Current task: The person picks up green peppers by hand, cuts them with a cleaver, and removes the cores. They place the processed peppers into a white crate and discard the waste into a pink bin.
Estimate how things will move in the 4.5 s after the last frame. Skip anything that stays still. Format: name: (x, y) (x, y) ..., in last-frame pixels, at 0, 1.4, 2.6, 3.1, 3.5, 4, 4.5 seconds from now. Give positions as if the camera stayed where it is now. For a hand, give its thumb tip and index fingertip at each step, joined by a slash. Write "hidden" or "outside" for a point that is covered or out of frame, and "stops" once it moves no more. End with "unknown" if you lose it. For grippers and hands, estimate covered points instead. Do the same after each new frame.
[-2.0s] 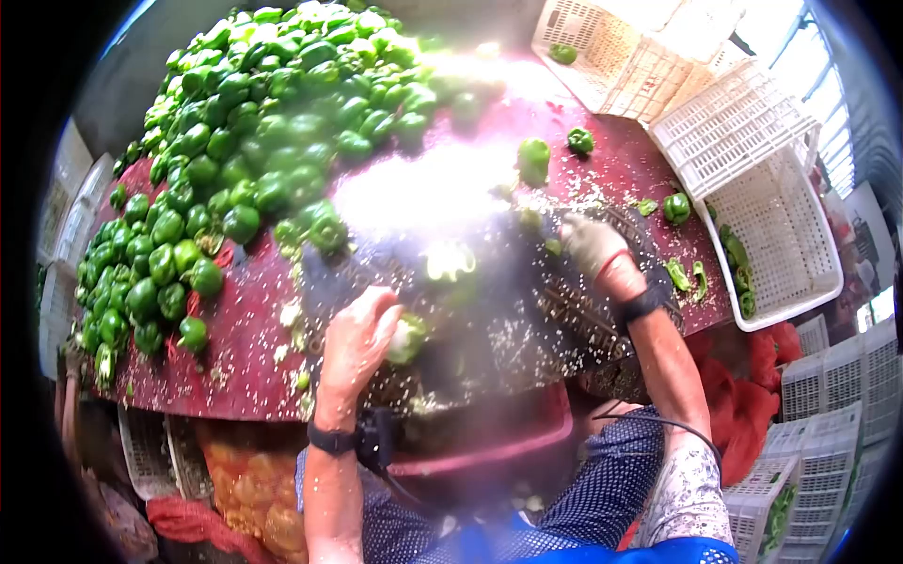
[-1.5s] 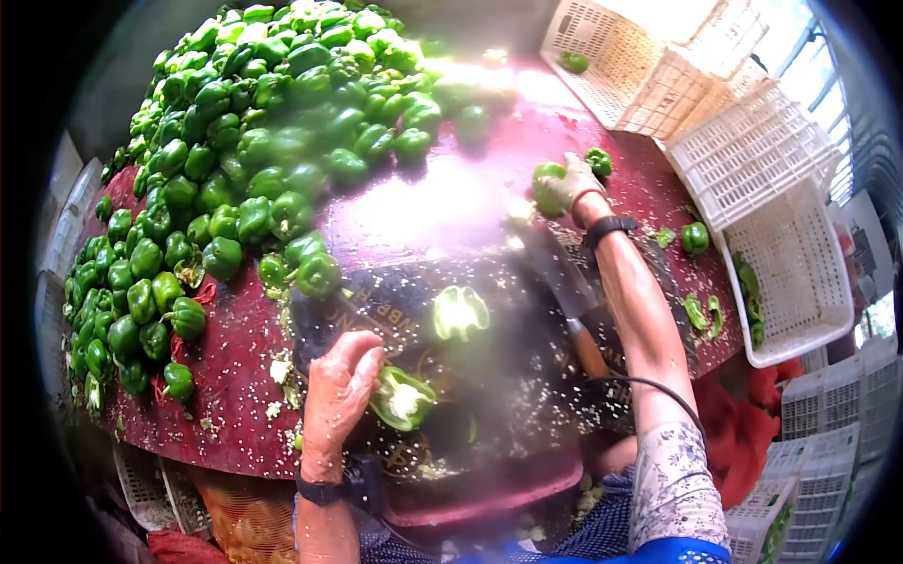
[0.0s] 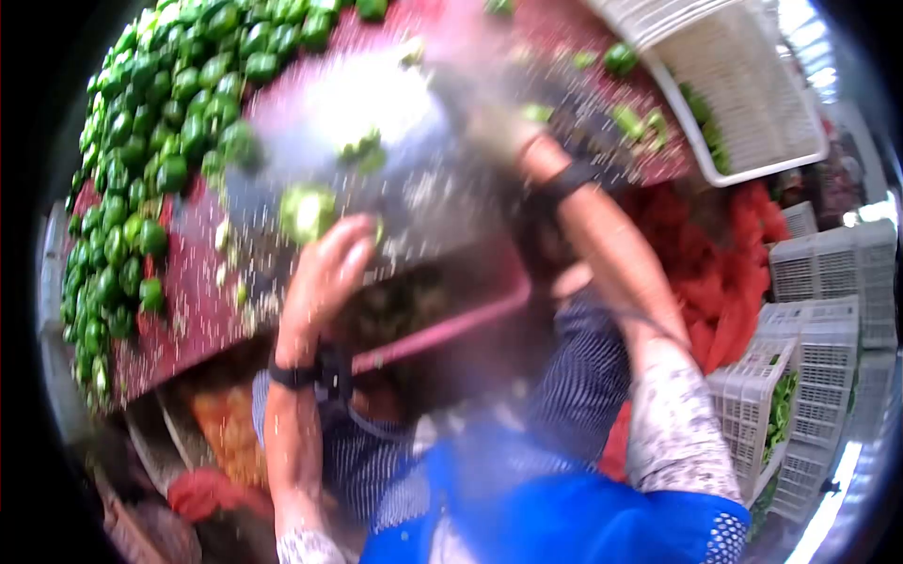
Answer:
cleaver with wooden handle: (457, 99) (620, 165) (585, 144) (579, 143) (581, 162) (444, 322) (525, 174)
large green bell pepper: hidden hidden hidden hidden hidden (390, 371) (405, 207)
left hand: (365, 245)/(367, 227) (440, 248)/(436, 223) (428, 266)/(414, 243) (423, 265)/(406, 241) (418, 264)/(398, 246) (391, 361)/(373, 336) (419, 219)/(401, 195)
right hand: (469, 134)/(477, 111) (613, 180)/(608, 165) (604, 172)/(607, 162) (596, 172)/(603, 160) (589, 183)/(584, 159) (501, 341)/(465, 306) (567, 239)/(544, 200)

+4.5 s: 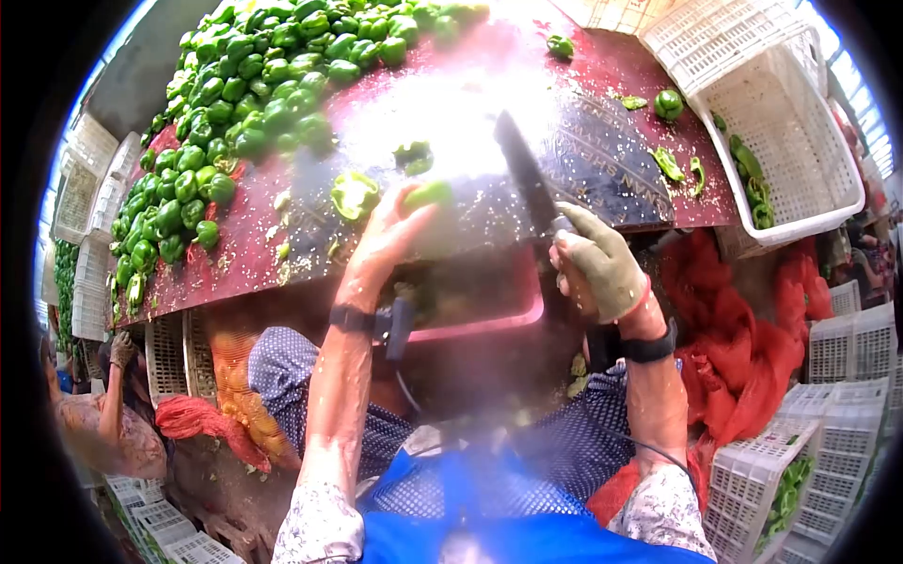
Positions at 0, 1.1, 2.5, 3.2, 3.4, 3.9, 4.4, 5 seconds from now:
cleaver with wooden handle: (529, 180) (451, 194) (378, 159) (338, 160) (373, 163) (326, 130) (323, 149) (329, 125)
large green bell pepper: (427, 197) (447, 204) (493, 149) stops
small green bell pepper: hidden hidden (260, 127) (352, 177) (370, 176) (424, 112) stops
left hand: (437, 209)/(429, 189) (431, 198)/(422, 191) (247, 161)/(253, 156) (309, 183)/(308, 164) (321, 179)/(321, 160) (299, 177)/(294, 159) (282, 175)/(279, 163) (272, 166)/(270, 159)
right hand: (557, 242)/(544, 206) (466, 242)/(461, 227) (392, 181)/(396, 163) (329, 173)/(324, 142) (383, 205)/(393, 159) (338, 169)/(350, 144) (338, 172)/(340, 166) (337, 149)/(346, 141)

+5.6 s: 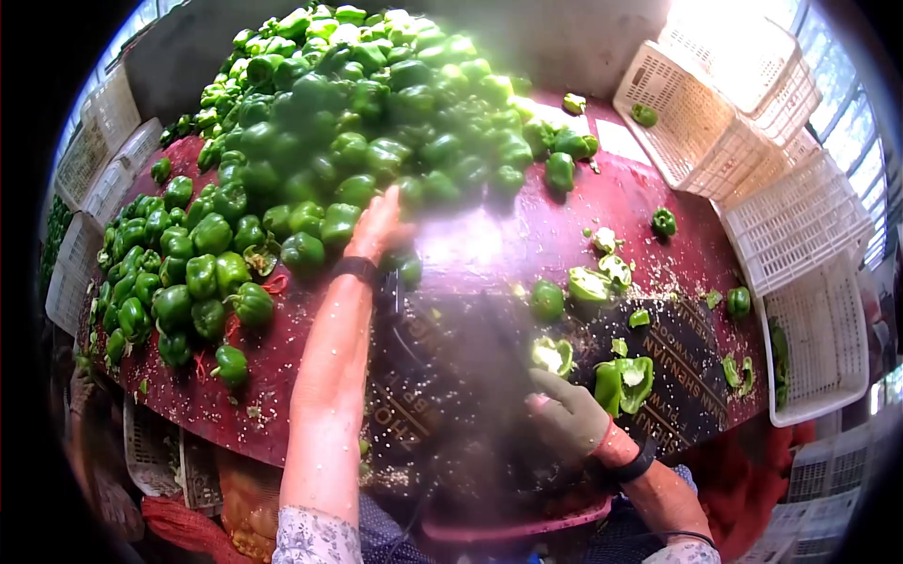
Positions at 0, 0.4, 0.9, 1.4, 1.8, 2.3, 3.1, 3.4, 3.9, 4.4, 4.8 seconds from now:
cleaver with wooden handle: (516, 345) (521, 341) (525, 398) (493, 417) (681, 317) (670, 359) stops
green bell pepper: (405, 195) (400, 226) (481, 412) (468, 447) (493, 439) (509, 426) (548, 450) (557, 476) (564, 486) (563, 493) (570, 484)
left hand: (419, 233)/(396, 185) (423, 234)/(408, 205) (471, 420)/(452, 373) (471, 434)/(449, 389) (484, 429)/(461, 384) (506, 430)/(491, 388) (516, 438)/(523, 399) (496, 422)/(550, 424) (540, 460)/(542, 414) (550, 464)/(550, 429) (562, 459)/(555, 423)
right hand: (532, 405)/(519, 375) (552, 391)/(537, 373) (560, 462)/(541, 431) (529, 467)/(517, 459) (671, 383)/(690, 356) (515, 427)/(529, 389) (529, 460)/(547, 425) (535, 496)/(564, 452) (545, 505)/(550, 447) (545, 496)/(541, 450) (537, 482)/(550, 445)

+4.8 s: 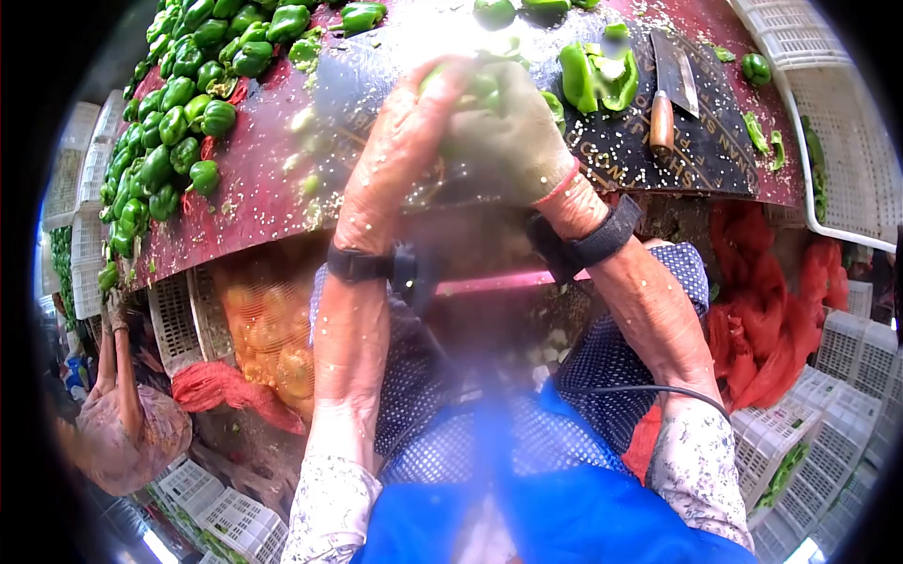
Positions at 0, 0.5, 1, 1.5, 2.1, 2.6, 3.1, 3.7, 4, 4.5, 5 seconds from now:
green pepper half: (553, 110) (553, 110) (525, 123) (558, 105) (552, 103) (537, 107) (522, 112) (491, 165) (594, 137) hidden hidden
green bell pepper: (466, 87) (450, 99) (413, 138) (507, 100) (486, 103) (460, 106) (473, 113) (491, 123) (611, 111) hidden hidden
left hand: (458, 69)/(465, 57) (452, 88)/(459, 79) (382, 84)/(441, 79) (491, 96)/(501, 91) (488, 113)/(488, 86) (465, 127)/(471, 87) (479, 140)/(480, 93) (471, 132)/(481, 83) (498, 124)/(488, 70) (476, 112)/(482, 86) (444, 102)/(457, 76)
right hand: (440, 114)/(470, 88) (442, 127)/(471, 95) (510, 163)/(510, 125) (491, 149)/(495, 131) (488, 147)/(482, 127) (500, 110)/(495, 96) (514, 113)/(509, 67) (516, 123)/(510, 101) (612, 134)/(634, 112) (851, 363)/(849, 349) (543, 122)/(542, 104)

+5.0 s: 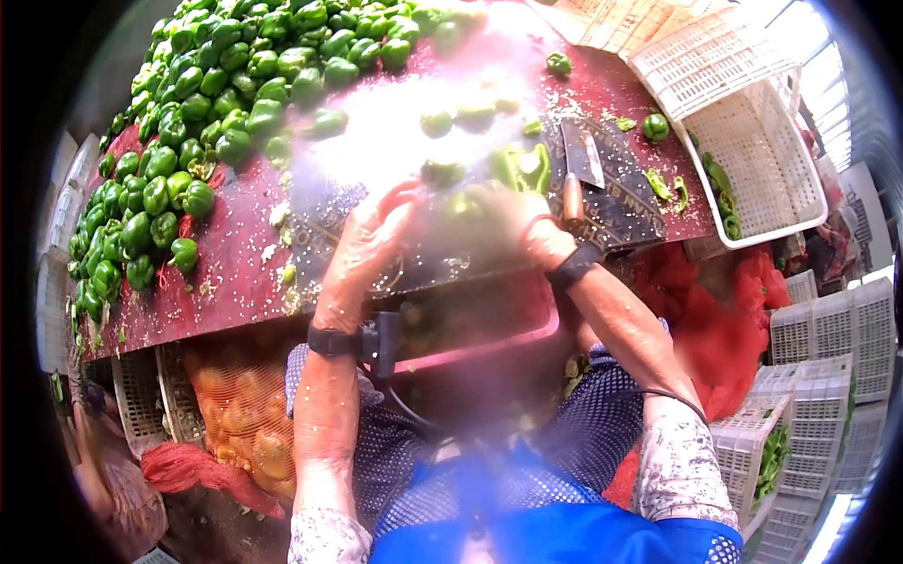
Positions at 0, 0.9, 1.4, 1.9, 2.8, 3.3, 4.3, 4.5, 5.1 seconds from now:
large green bell pepper: (521, 169) (521, 169) (521, 169) (521, 169) (515, 166) (491, 187) (430, 188) (431, 185) (437, 190)
left hand: (412, 205)/(418, 184) (443, 208)/(447, 194) (401, 192)/(424, 170) (416, 183)/(436, 173) (421, 206)/(423, 195) (447, 204)/(447, 200) (412, 208)/(411, 180) (410, 208)/(410, 174) (416, 217)/(419, 172)
right hand: (480, 215)/(478, 201) (455, 237)/(455, 220) (431, 271)/(428, 240) (443, 222)/(431, 215) (511, 169)/(517, 158) (490, 204)/(485, 181) (453, 212)/(447, 196) (442, 206)/(429, 191) (432, 200)/(427, 191)

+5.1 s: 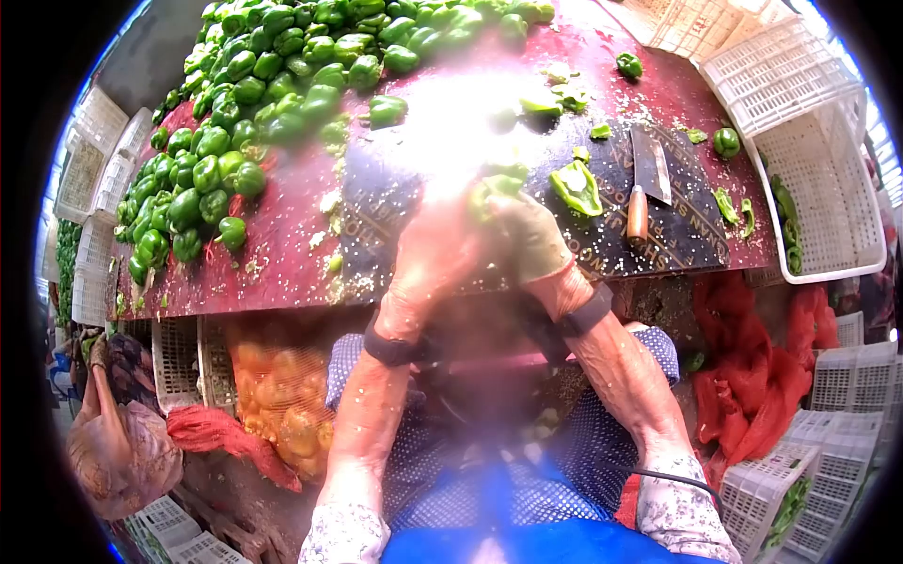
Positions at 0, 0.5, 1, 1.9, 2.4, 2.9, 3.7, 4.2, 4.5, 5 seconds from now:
large green bell pepper: (494, 195) (476, 241) (493, 230) (482, 218) (490, 196) (755, 321) (802, 511) hidden hidden hidden
left hand: (468, 223)/(473, 176) (449, 213)/(451, 195) (461, 240)/(469, 220) (459, 211)/(463, 202) (430, 192)/(446, 177) (468, 208)/(489, 190) (495, 256)/(500, 237) (479, 235)/(493, 220) (453, 217)/(467, 204) (506, 249)/(499, 200)
right hand: (487, 206)/(483, 195) (482, 298)/(493, 303) (524, 238)/(532, 203) (488, 240)/(479, 223) (513, 224)/(499, 196) (751, 337)/(745, 317) (784, 532)/(786, 530) (721, 220)/(718, 193) (573, 184)/(574, 174) (503, 236)/(504, 215)

